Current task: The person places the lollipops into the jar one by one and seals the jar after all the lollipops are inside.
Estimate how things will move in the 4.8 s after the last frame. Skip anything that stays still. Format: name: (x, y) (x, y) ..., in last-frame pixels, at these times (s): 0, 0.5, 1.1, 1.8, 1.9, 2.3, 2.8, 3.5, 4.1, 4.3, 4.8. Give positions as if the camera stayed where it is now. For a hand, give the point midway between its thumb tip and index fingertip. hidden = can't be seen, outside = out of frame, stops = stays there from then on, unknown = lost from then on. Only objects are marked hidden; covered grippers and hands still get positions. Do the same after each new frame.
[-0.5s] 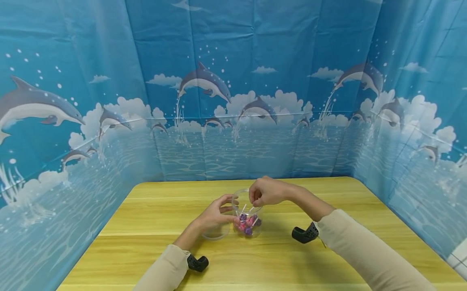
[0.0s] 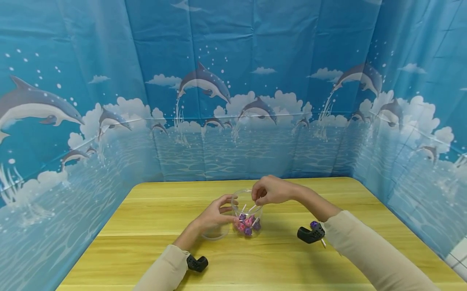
red lollipop: (347, 224) (347, 224) (347, 224) (347, 224) (347, 224) (347, 224) (344, 223) (339, 221) (323, 211) (320, 208) (302, 197)
right hand: (262, 203) (275, 198) (294, 200) (322, 207) (327, 211) (338, 220) (336, 225) (343, 211) (339, 202) (337, 199) (320, 189)

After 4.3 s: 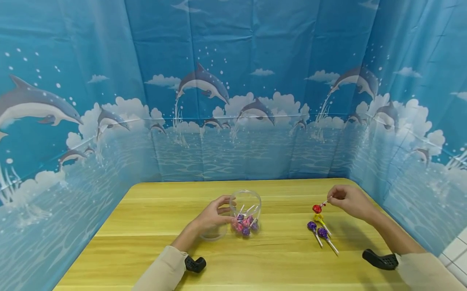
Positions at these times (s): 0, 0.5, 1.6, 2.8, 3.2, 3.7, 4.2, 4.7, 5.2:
red lollipop: (317, 209) (299, 198) (251, 195) (246, 211) stops
right hand: (334, 200) (317, 190) (265, 184) (251, 200) (251, 197) (259, 194) (273, 193) (287, 194) (308, 206)

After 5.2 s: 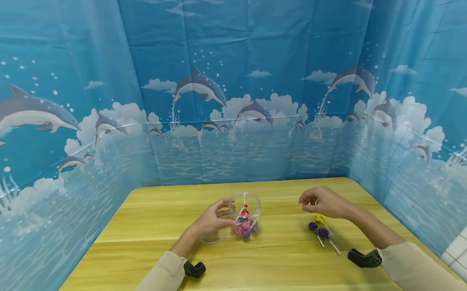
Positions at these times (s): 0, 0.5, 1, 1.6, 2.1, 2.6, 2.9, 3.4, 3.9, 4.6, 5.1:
yellow lollipop: (320, 218) (320, 218) (319, 219) (317, 217) (318, 216) (319, 215) (317, 209) (301, 198) (278, 189) (251, 191) (236, 206)
right hand: (307, 207) (330, 224) (333, 233) (339, 230) (343, 220) (342, 213) (339, 207) (323, 194) (299, 183) (270, 182) (250, 194)

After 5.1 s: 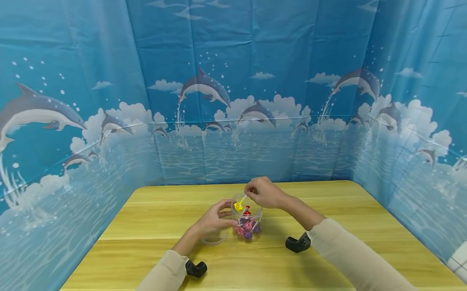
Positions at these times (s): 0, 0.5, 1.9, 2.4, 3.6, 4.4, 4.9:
yellow lollipop: (239, 206) (237, 218) stops
right hand: (253, 195) (242, 206) (268, 197) (281, 197) (309, 210) (335, 235) (348, 249)

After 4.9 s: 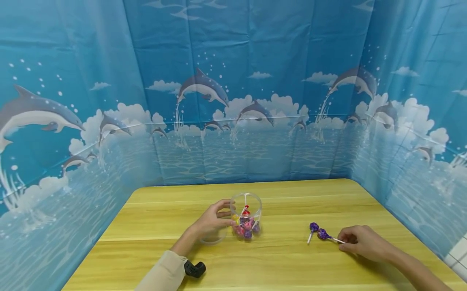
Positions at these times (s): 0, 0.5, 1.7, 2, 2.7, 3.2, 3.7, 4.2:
purple lollipop: (323, 234) (322, 231) (299, 204) (290, 200) (260, 192) (241, 203) (235, 209) (238, 211)
right hand: (345, 246) (342, 233) (317, 203) (309, 198) (277, 190) (254, 197) (247, 203) (250, 200)

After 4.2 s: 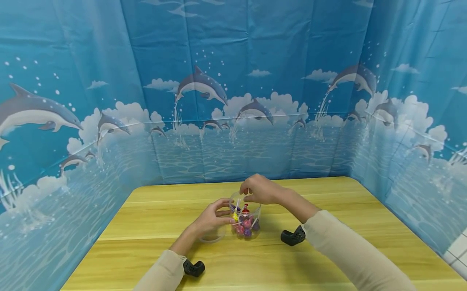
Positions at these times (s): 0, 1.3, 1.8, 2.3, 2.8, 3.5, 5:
purple lollipop: (314, 226) (314, 226) (314, 226) (314, 226) (310, 223) (306, 219) (286, 197)
right hand: (249, 199) (287, 199) (306, 213) (320, 225) (328, 240) (328, 229) (309, 198)

